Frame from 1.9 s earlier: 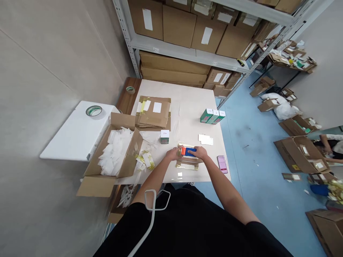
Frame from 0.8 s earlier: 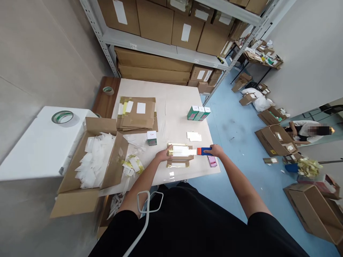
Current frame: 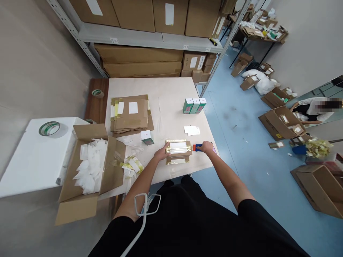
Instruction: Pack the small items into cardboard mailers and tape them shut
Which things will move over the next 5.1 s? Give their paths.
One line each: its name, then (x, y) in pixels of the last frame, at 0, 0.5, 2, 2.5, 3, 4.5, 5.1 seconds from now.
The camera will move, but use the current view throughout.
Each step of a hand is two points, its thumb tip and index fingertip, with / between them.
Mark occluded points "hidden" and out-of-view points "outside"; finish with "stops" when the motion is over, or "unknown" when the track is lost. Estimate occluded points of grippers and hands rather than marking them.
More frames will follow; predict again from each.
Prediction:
small cardboard mailer box: (178, 151) (178, 150) (176, 143) (177, 149) (177, 145) (177, 146) (159, 168)
left hand: (171, 155)/(168, 143) (170, 155)/(167, 142) (158, 144)/(157, 140) (164, 144)/(164, 143) (163, 145)/(161, 143) (175, 158)/(175, 158) (164, 181)/(162, 181)
right hand: (197, 148)/(203, 147) (201, 153)/(203, 153) (188, 148)/(189, 148) (188, 144)/(191, 143) (193, 146)/(195, 142) (188, 147)/(187, 141) (172, 156)/(168, 147)

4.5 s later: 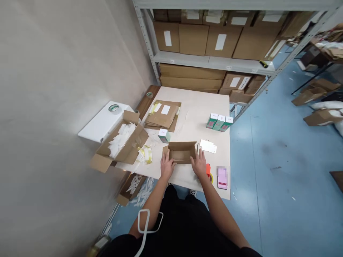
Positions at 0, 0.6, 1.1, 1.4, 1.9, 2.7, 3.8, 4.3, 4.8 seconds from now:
small cardboard mailer box: (182, 152) (156, 164) (132, 170) (126, 170) (126, 171) (138, 162) (181, 152) (174, 151) (173, 152)
wad of white packing paper: hidden hidden hidden hidden hidden (127, 144) (178, 157) (168, 151) (172, 152)
left hand: (175, 163)/(175, 163) (155, 177)/(154, 176) (135, 184)/(134, 183) (127, 184)/(128, 182) (126, 185)/(126, 183) (140, 175)/(139, 173) (174, 162)/(175, 160) (169, 157)/(173, 153) (157, 135)/(157, 130)
right hand: (191, 158)/(193, 152) (172, 158)/(173, 149) (130, 153)/(127, 147) (127, 145)/(125, 146) (131, 143)/(128, 141) (140, 150)/(127, 149) (182, 157)/(180, 148) (169, 146)/(171, 139) (157, 133)/(158, 131)

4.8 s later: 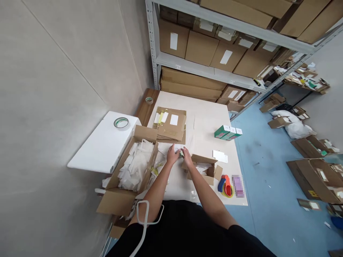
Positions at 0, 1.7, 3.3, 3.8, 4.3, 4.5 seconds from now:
small cardboard mailer box: (203, 169) (204, 168) (178, 191) (161, 193) (159, 198) (161, 195)
green and white product box: (179, 151) (202, 166) (177, 193) (160, 195) stops
left hand: (178, 150)/(176, 144) (194, 169)/(194, 158) (179, 203)/(180, 204) (163, 209)/(165, 208) (161, 212)/(161, 213) (161, 211)/(162, 212)
right hand: (181, 149)/(179, 146) (216, 167)/(218, 160) (182, 185)/(174, 176) (144, 169)/(137, 168) (136, 172)/(132, 173) (136, 169)/(128, 171)

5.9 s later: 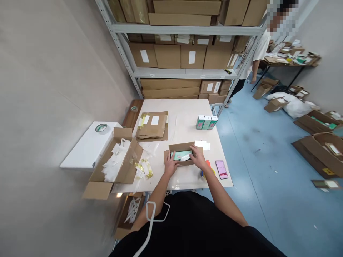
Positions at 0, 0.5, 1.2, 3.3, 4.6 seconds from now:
blue and orange tape dispenser: (208, 167) (208, 167) (208, 167) (207, 169) (185, 157)
wad of white packing paper: (185, 157) (176, 157) hidden hidden hidden
left hand: (178, 165)/(179, 164) (171, 162)/(163, 154) (169, 169)/(174, 158) (173, 165)/(175, 154) (173, 164)/(176, 158)
right hand: (190, 155)/(189, 146) (188, 159)/(191, 151) (196, 158)/(198, 153) (202, 171)/(205, 170) (182, 164)/(184, 162)

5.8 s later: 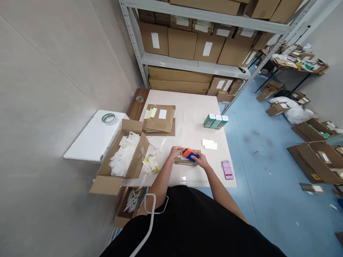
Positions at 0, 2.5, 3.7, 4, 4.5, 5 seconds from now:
blue and orange tape dispenser: (190, 154) (186, 154) (206, 156) (211, 157) (210, 158) (209, 160)
right hand: (192, 156)/(193, 156) (186, 154)/(190, 155) (205, 156)/(210, 157) (211, 158)/(216, 159) (209, 158)/(213, 158) (209, 159)/(212, 161)

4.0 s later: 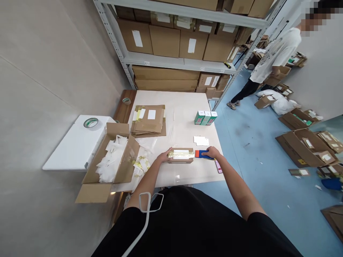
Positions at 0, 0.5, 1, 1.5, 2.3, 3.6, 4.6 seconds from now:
small cardboard mailer box: (181, 155) (181, 155) (181, 155) (178, 155) (173, 156) (184, 154) hidden
blue and orange tape dispenser: (202, 153) (201, 154) (201, 156) (179, 150) (172, 150) (203, 154) (184, 153)
left hand: (172, 160)/(171, 149) (175, 159)/(171, 148) (173, 151)/(169, 149) unknown
right hand: (202, 154)/(207, 155) (201, 154)/(205, 155) (200, 156)/(204, 157) (179, 149)/(184, 152) (172, 150)/(178, 147) (203, 154)/(209, 156) (184, 152)/(189, 155)

